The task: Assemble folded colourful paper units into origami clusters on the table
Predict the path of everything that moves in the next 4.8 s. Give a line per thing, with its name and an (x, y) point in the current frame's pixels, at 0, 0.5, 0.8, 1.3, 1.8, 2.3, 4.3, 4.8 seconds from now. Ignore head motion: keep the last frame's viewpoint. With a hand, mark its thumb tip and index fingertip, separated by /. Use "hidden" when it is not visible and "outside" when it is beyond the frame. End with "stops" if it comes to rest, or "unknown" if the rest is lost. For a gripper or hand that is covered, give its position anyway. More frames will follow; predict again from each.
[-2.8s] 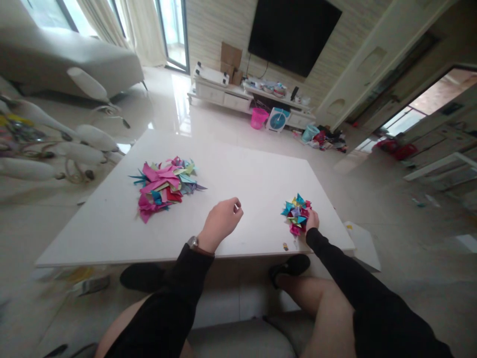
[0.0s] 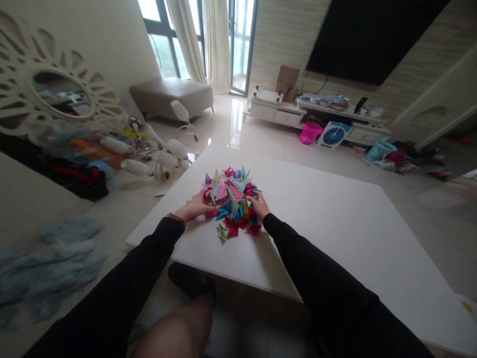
large pile of colourful origami units: (231, 199) (229, 185) (230, 203) (231, 192) (231, 193) (226, 191) (223, 196) (230, 199)
pink origami unit: hidden hidden (241, 251) (241, 251) (241, 257) (236, 216) hidden hidden
left hand: (216, 208)/(210, 191) (221, 178)/(222, 180) (211, 204)/(201, 198) (225, 202)/(220, 197) (214, 217)/(218, 205) (200, 220)/(201, 211) (206, 177)/(204, 182) (256, 232)/(262, 226)

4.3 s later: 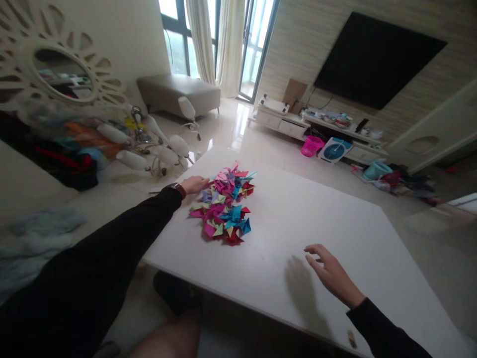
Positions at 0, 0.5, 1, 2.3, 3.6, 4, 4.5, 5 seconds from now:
large pile of colourful origami units: (225, 202) (241, 212) (243, 204) (262, 234) stops
blue origami unit: hidden hidden hidden (354, 287) (363, 279) stops
left hand: (209, 179)/(205, 184) (258, 246)/(265, 239) (223, 236)/(236, 229) (353, 293)/(337, 287) (365, 285)/(346, 272) (368, 289)/(349, 276) (360, 282)/(344, 270) (364, 285)/(345, 271)
right hand: (308, 255)/(304, 254) (323, 315)/(316, 309) (353, 325)/(347, 320) (367, 299)/(357, 292) (375, 286)/(366, 282) (378, 288)/(368, 283) (385, 293)/(371, 283) (378, 290)/(367, 283)

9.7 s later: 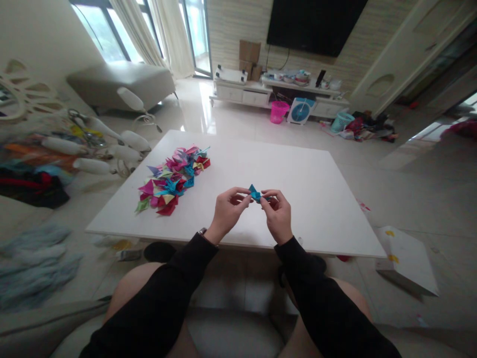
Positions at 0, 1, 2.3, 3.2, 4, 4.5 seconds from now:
blue origami unit: (255, 194) (242, 213) (219, 221) stops
red origami unit: hidden hidden hidden (253, 206) (239, 203) (244, 205)
left hand: (253, 196)/(252, 194) (233, 198)/(233, 191) (202, 208)/(200, 208) (242, 212)/(251, 214) (243, 208)/(242, 202) (244, 208)/(244, 201)
right hand: (261, 197)/(263, 198) (251, 212)/(250, 214) (244, 213)/(242, 211) (252, 209)/(248, 206) (239, 206)/(242, 208) (245, 206)/(246, 205)

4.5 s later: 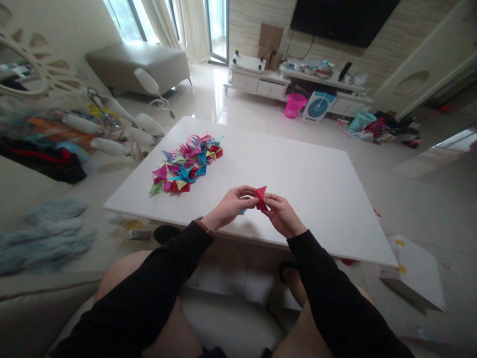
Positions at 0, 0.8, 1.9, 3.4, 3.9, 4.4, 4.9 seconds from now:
red origami unit: (261, 198) (262, 204) (261, 206) (256, 213) stops
right hand: (262, 199)/(262, 199) (259, 207)/(256, 202) (257, 210)/(254, 205) (258, 211)/(262, 212) (259, 210)/(260, 213) stops

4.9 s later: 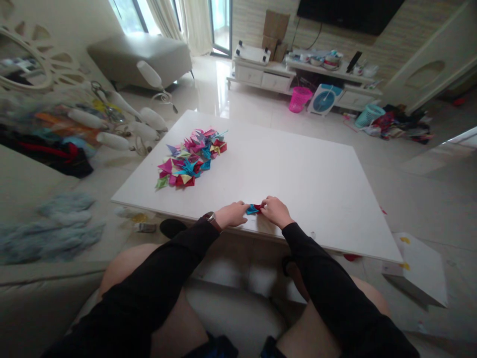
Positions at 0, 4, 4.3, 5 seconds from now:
red origami unit: hidden (197, 171) (230, 176) (260, 203)
left hand: (245, 220)/(251, 209) (195, 165)/(192, 168) (230, 182)/(230, 182) (260, 214)/(263, 219)

